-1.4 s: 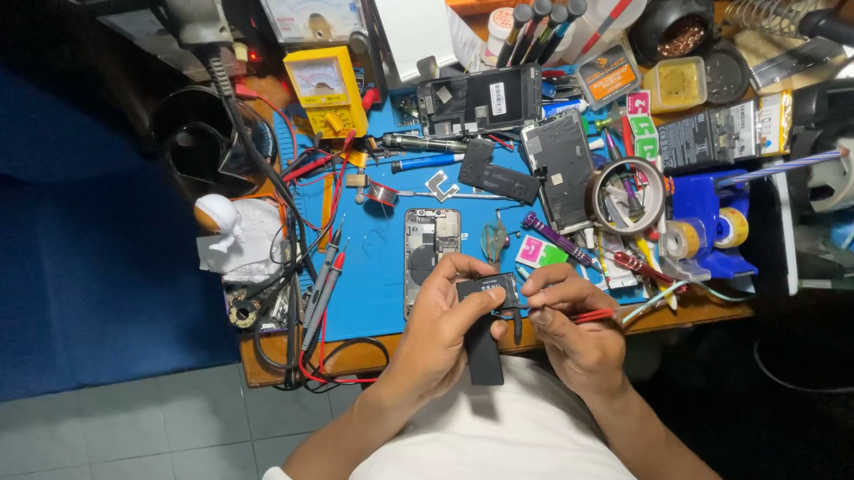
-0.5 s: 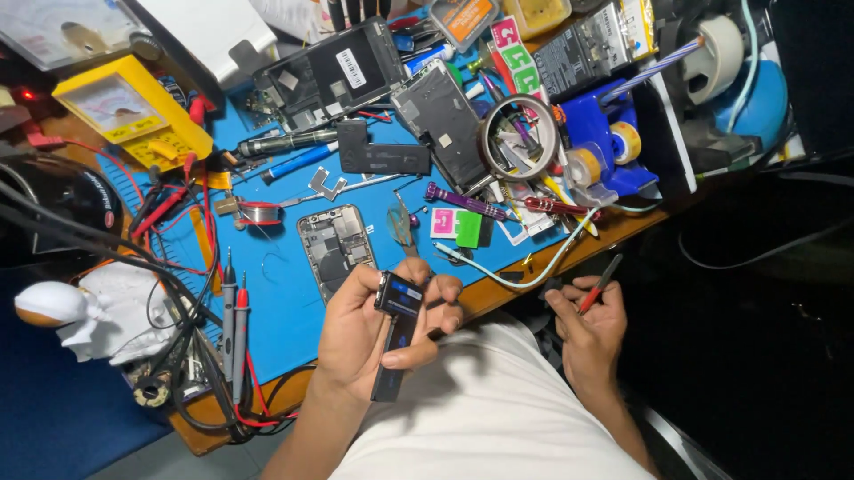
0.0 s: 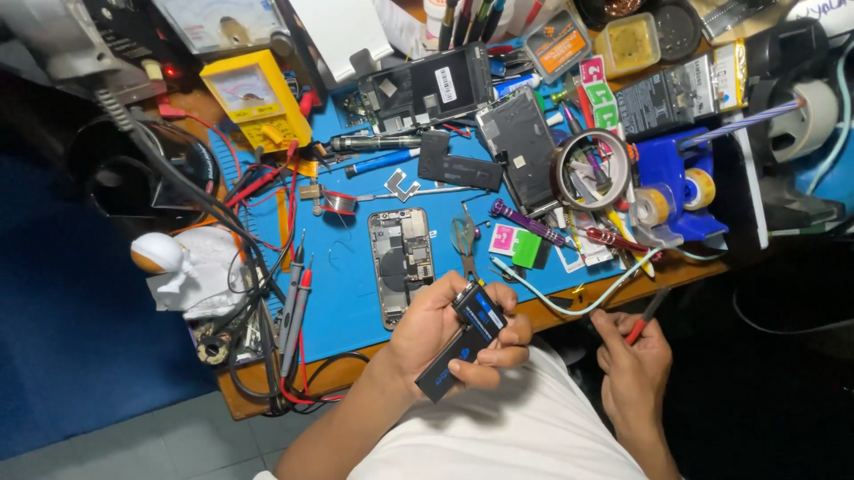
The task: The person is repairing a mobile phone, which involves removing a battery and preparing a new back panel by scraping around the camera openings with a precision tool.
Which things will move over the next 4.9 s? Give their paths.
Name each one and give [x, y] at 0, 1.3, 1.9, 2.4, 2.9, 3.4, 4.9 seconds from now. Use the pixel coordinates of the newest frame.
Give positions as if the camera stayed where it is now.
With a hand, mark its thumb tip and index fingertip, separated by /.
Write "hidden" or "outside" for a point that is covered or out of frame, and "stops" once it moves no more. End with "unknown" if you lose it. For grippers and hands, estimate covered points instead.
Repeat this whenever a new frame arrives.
black L-shaped phone battery: [463, 340] [489, 341] [487, 348] [487, 361] [489, 358] [487, 344] [487, 338]
metal tweezers with red grip: [643, 320] [541, 274] [521, 277] [502, 311] [545, 292] [595, 235] [566, 346]
left hand: [483, 292]/[503, 305] [490, 325]/[475, 308] [489, 338]/[473, 320] [488, 351]/[464, 328] [490, 349]/[471, 322] [491, 338]/[475, 309] [489, 328]/[475, 307]
right hand: [599, 314]/[626, 333] [510, 310]/[500, 293] [494, 307]/[502, 319] [501, 330]/[495, 315] [520, 310]/[498, 305] [579, 238]/[546, 246] [519, 335]/[507, 321]

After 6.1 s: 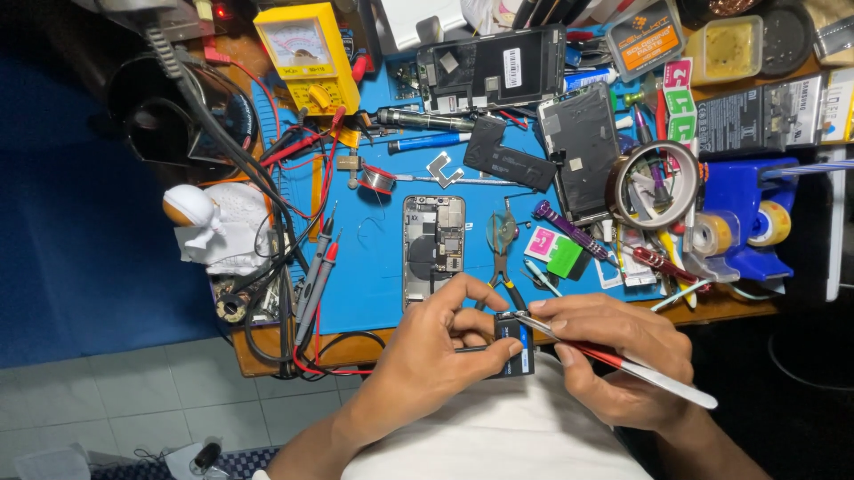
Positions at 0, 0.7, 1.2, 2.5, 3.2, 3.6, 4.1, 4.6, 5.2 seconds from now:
black L-shaped phone battery: [511, 351] [513, 355] [512, 353] [515, 364] [515, 371] [517, 378] [515, 379] [517, 382] [515, 371]
metal tweezers with red grip: [614, 360] [603, 382] [612, 366] [588, 305] [579, 307] [580, 302] [579, 301] [580, 302] [593, 284]
left hand: [515, 343]/[503, 316] [516, 341]/[499, 316] [517, 344]/[501, 320] [504, 319]/[503, 320] [512, 346]/[504, 331] [513, 347]/[506, 334] [508, 334]/[503, 335] [509, 342]/[504, 336] [511, 338]/[504, 329]
right hand: [557, 341]/[555, 332] [559, 379]/[550, 346] [561, 346]/[554, 342] [535, 334]/[554, 304] [528, 323]/[542, 302] [531, 324]/[533, 297] [531, 325]/[533, 297] [530, 323]/[535, 297] [535, 308]/[556, 263]

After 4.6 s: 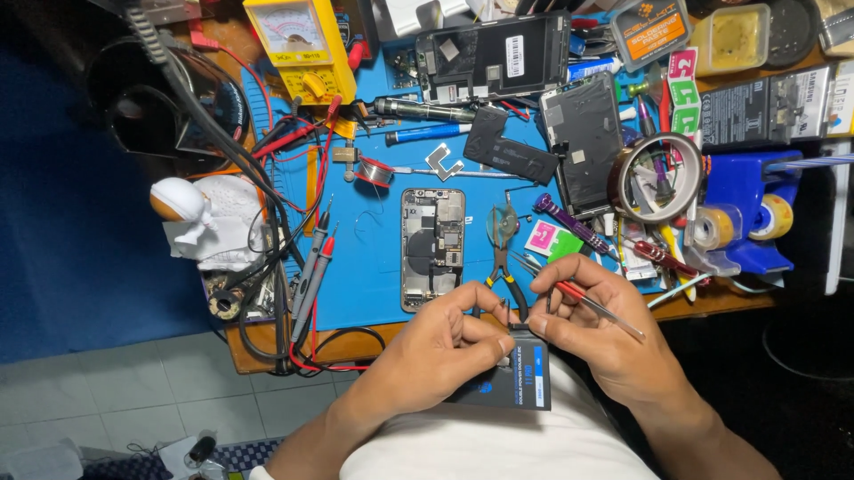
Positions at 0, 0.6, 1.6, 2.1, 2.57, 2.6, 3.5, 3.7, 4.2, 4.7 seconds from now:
black L-shaped phone battery: [518, 379] [516, 367] [527, 382] [540, 393] [543, 395] [543, 395] [518, 363] [518, 368] [516, 359] [472, 310]
metal tweezers with red grip: [582, 297] [595, 279] [582, 279] [592, 287] [598, 288] [600, 288] [607, 306] [602, 312] [586, 308] [653, 273]
left hand: [510, 338]/[504, 332] [512, 334]/[505, 325] [522, 360]/[501, 333] [532, 373]/[506, 338] [532, 379]/[511, 342] [531, 379]/[511, 342] [510, 367]/[519, 342] [512, 368]/[521, 357] [504, 358]/[514, 350] [487, 309]/[509, 286]
right hand: [531, 319]/[535, 291] [537, 304]/[558, 258] [540, 320]/[555, 292] [554, 326]/[577, 301] [560, 319]/[580, 299] [562, 314]/[580, 299] [549, 343]/[587, 331] [546, 342]/[584, 336] [540, 330]/[572, 328] [592, 284]/[630, 286]

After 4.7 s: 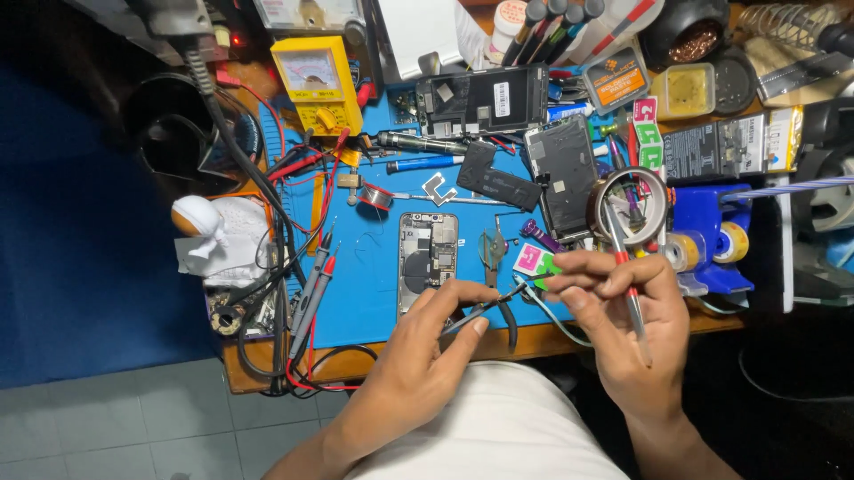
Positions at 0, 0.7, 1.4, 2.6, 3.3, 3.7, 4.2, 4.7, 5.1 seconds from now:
black L-shaped phone battery: [467, 320] [484, 319] [491, 334] [480, 326] [464, 340] [469, 320] [476, 321] [489, 334] [478, 346]
metal tweezers with red grip: [627, 283] [588, 296] [583, 300] [574, 299] [542, 309] [550, 304] [552, 302] [570, 322] [559, 307]
left hand: [481, 318]/[501, 298] [492, 327]/[459, 268] [505, 331]/[493, 329] [495, 324]/[499, 306] [461, 309]/[468, 309] [475, 317]/[476, 308] [483, 323]/[481, 313] [485, 340]/[488, 322] [473, 325]/[474, 315]
right hand: [574, 294]/[608, 295] [542, 303]/[571, 300] [528, 305]/[568, 302] [518, 318]/[566, 319] [484, 338]/[529, 331] [499, 324]/[536, 322] [508, 324]/[541, 318] [508, 346]/[553, 352] [508, 336]/[546, 339]

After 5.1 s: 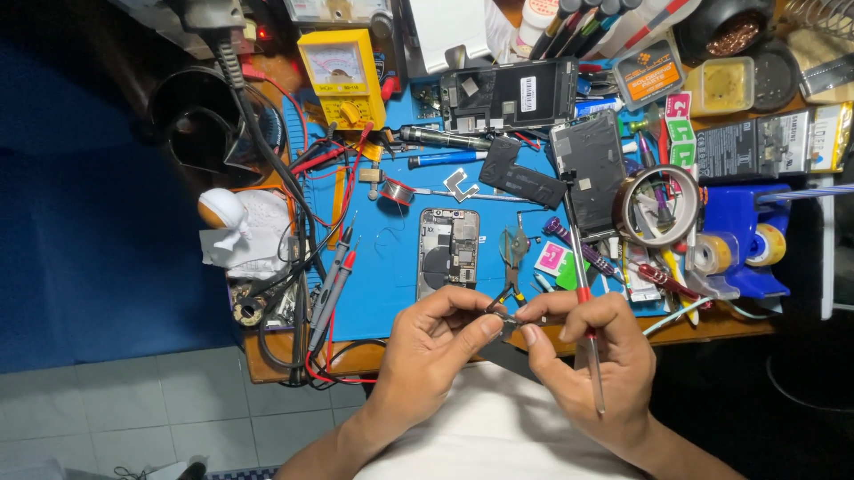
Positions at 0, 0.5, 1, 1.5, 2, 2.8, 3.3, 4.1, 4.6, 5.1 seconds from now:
black L-shaped phone battery: [500, 344] [497, 351] [494, 358] [492, 351] [488, 343] [494, 354] [400, 331] [374, 325] [380, 314] [394, 268]
metal tweezers with red grip: [586, 307] [579, 302] [576, 306] [571, 306] [580, 303] [574, 302] [620, 288] [570, 272] [547, 255] [547, 257]
left hand: [495, 322]/[496, 312] [496, 320]/[501, 312] [493, 315]/[500, 312] [499, 329]/[494, 322] [506, 335]/[504, 323] [508, 335]/[502, 324] [399, 293]/[400, 290] [386, 301]/[374, 300] [392, 288]/[382, 289] [390, 296]/[383, 253]
right hand: [531, 335]/[571, 339] [528, 331]/[565, 334] [527, 331]/[562, 335] [526, 323]/[560, 327] [530, 326]/[567, 327] [525, 319]/[563, 314] [565, 294]/[583, 286] [557, 311]/[536, 290] [578, 306]/[539, 261] [407, 343]/[459, 321]

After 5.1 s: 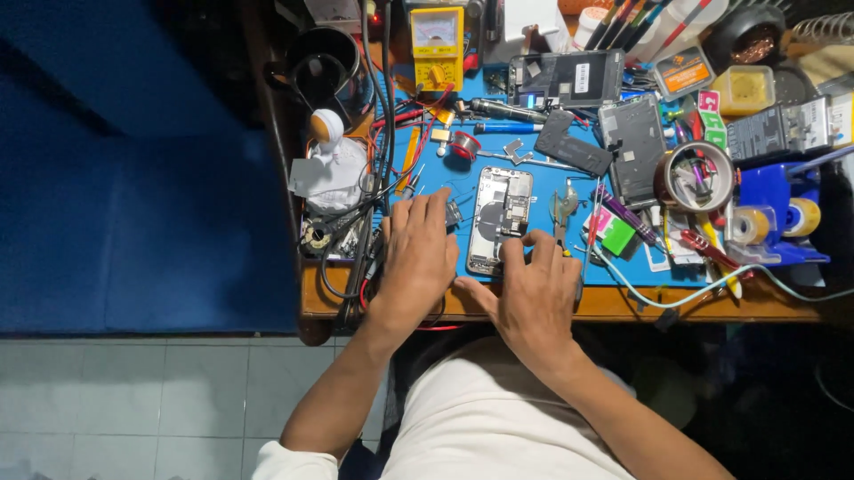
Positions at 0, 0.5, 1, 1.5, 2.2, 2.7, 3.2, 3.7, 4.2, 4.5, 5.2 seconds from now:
black L-shaped phone battery: [451, 217] [447, 219] [429, 235] stops
opened gold iPhone body: [500, 221] [499, 223] [511, 221] [524, 224] [524, 225] [527, 226] [521, 210] [549, 219] [535, 235] [533, 245] [515, 243]
left hand: [447, 236]/[448, 193] [448, 234]/[446, 197] [493, 237]/[509, 217] [493, 235]/[490, 224] [498, 236]/[483, 231] [502, 235]/[497, 228] [495, 223]/[496, 226] [528, 195]/[512, 165] [531, 192]/[512, 156] [539, 192]/[528, 145] [505, 184]/[518, 152]
right hand: [459, 277]/[512, 258] [461, 269]/[517, 237] [493, 260]/[537, 218] [515, 275]/[528, 208] [516, 275]/[532, 209] [517, 279]/[532, 206] [517, 263]/[533, 227] [578, 268]/[568, 235] [596, 250]/[523, 242] [586, 259]/[519, 257] [567, 261]/[526, 260]

